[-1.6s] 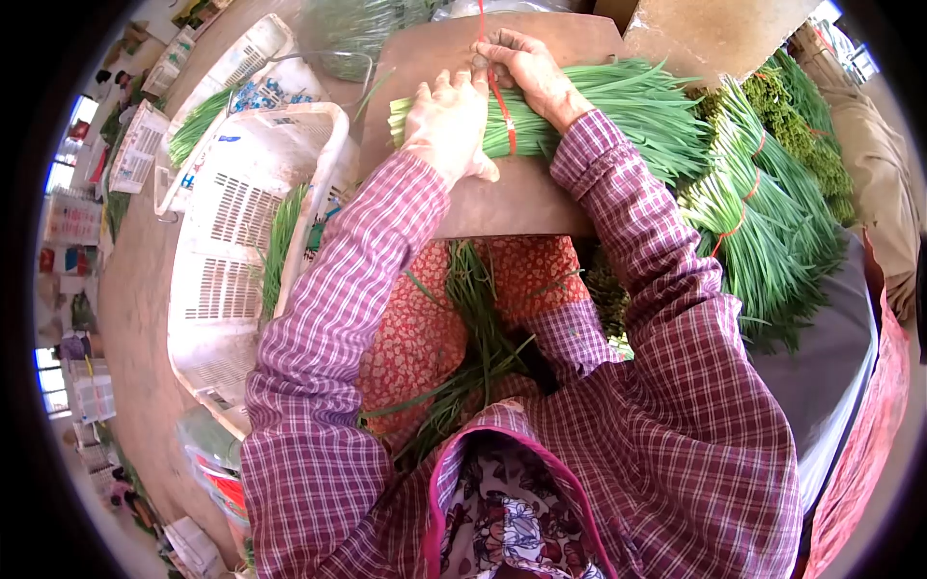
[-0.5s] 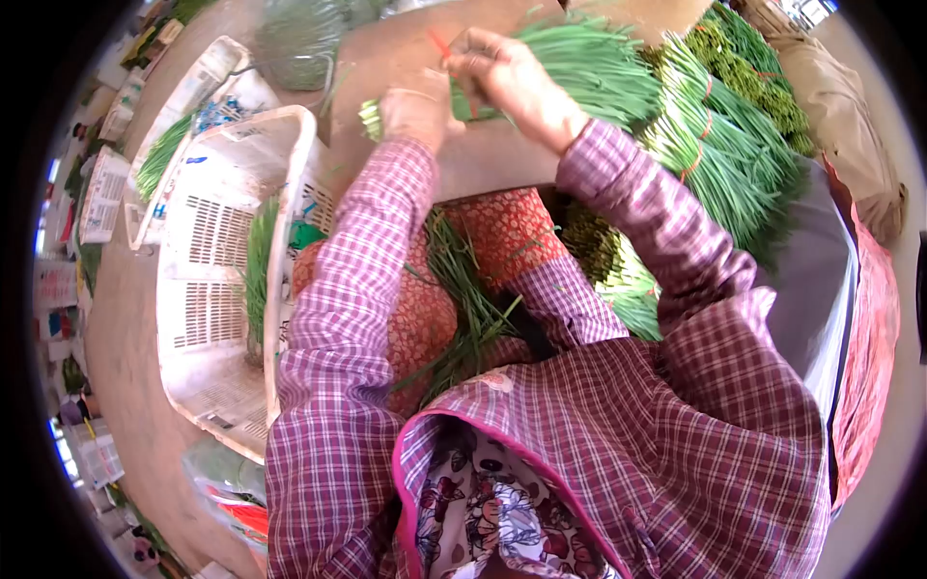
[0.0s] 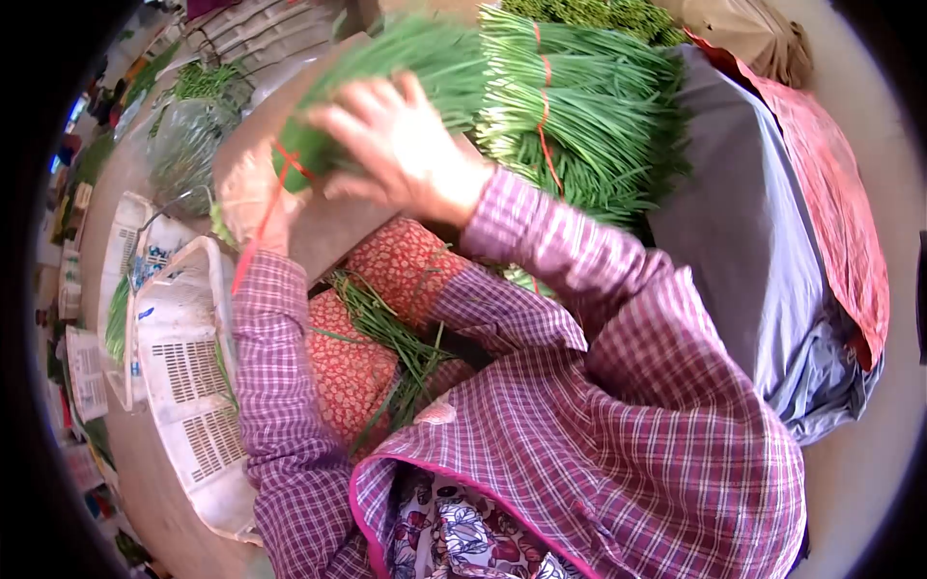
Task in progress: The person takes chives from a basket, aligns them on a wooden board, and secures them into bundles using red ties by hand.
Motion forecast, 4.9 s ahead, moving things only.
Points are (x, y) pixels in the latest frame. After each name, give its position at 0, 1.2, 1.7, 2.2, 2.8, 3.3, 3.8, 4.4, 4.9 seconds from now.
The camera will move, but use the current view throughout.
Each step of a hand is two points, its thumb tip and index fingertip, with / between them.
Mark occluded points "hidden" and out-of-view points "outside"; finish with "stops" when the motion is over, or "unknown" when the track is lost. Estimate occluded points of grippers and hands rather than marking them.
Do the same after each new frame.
chive bundle with red tie: (362, 104) (548, 226) (548, 226) (548, 226) (548, 226) hidden hidden hidden hidden
loose red tie: hidden hidden hidden hidden (325, 200) (288, 183) stops
large white plastic basket: (188, 376) (188, 376) (188, 376) (188, 376) (188, 376) (188, 376) (195, 409) (210, 389) (220, 393)
handful of loose chives: (233, 387) (233, 387) (233, 387) (233, 387) (233, 387) (233, 387) (233, 387) (256, 373) (236, 393)
left hand: (303, 189)/(270, 140) (494, 224)/(509, 167) (226, 303)/(225, 290) (231, 321)/(229, 306) (207, 440)/(202, 428) (213, 490)/(202, 485) (216, 389)/(200, 401) (238, 367)/(220, 379) (212, 388)/(212, 389)
right hand: (334, 194)/(309, 122) (616, 331)/(619, 323) (607, 312)/(612, 307) (560, 274)/(570, 267) (252, 130)/(263, 132) (242, 102)/(241, 94) (213, 334)/(218, 323) stops

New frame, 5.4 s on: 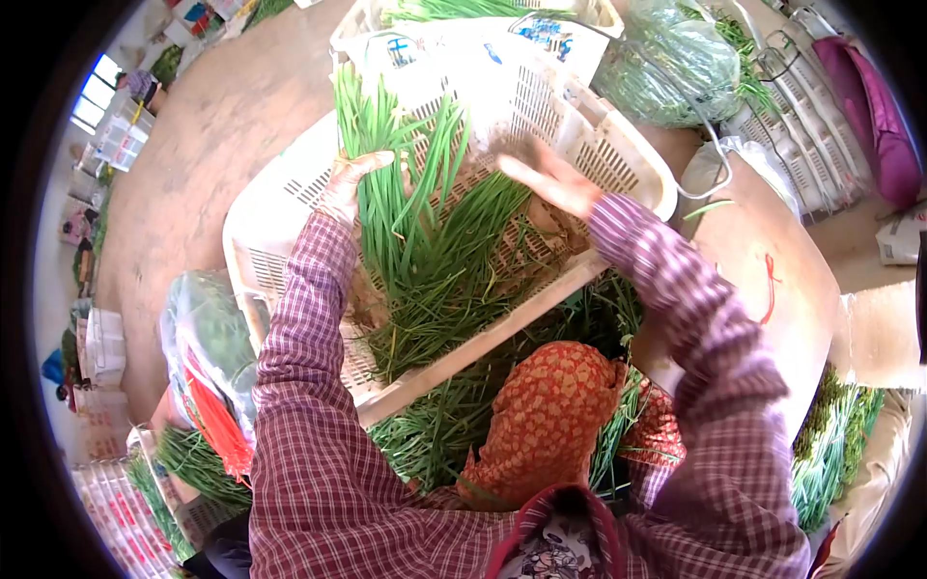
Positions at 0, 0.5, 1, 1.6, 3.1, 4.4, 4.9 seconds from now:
handful of loose chives: (388, 188) (343, 379) (410, 578) (300, 531) outside (285, 567) (264, 518)
left hand: (387, 160)/(393, 146) (397, 234)/(361, 122) (414, 477)/(424, 424) (322, 491)/(307, 443) (258, 443)/(228, 439) (233, 430)/(220, 424) (225, 416)/(216, 399)
right hand: (498, 163)/(532, 134) (265, 215)/(394, 53) (343, 483)/(366, 262) (717, 515)/(638, 431) (422, 538)/(410, 494) (387, 493)/(397, 443) outside/(470, 533)

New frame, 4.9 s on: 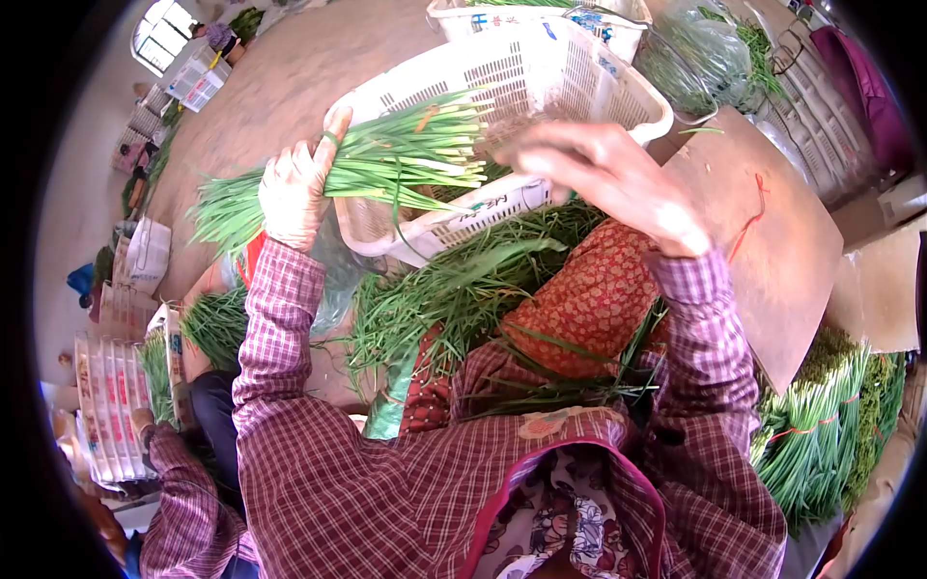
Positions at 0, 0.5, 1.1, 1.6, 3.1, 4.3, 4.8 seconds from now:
handful of loose chives: (348, 166) (375, 174) (380, 174) (369, 178) (323, 167) (348, 184) (378, 189)
left hand: (324, 159)/(350, 110) (354, 153)/(395, 104) (351, 155)/(404, 105) (346, 161)/(397, 109) (323, 174)/(322, 148) (357, 220)/(359, 194) (397, 225)/(389, 181)
right hand: (522, 163)/(512, 166) (465, 102)/(466, 107) (484, 130)/(503, 127) (622, 50)/(565, 66) (640, 225)/(600, 201) (665, 89)/(675, 89) (447, 104)/(463, 98)

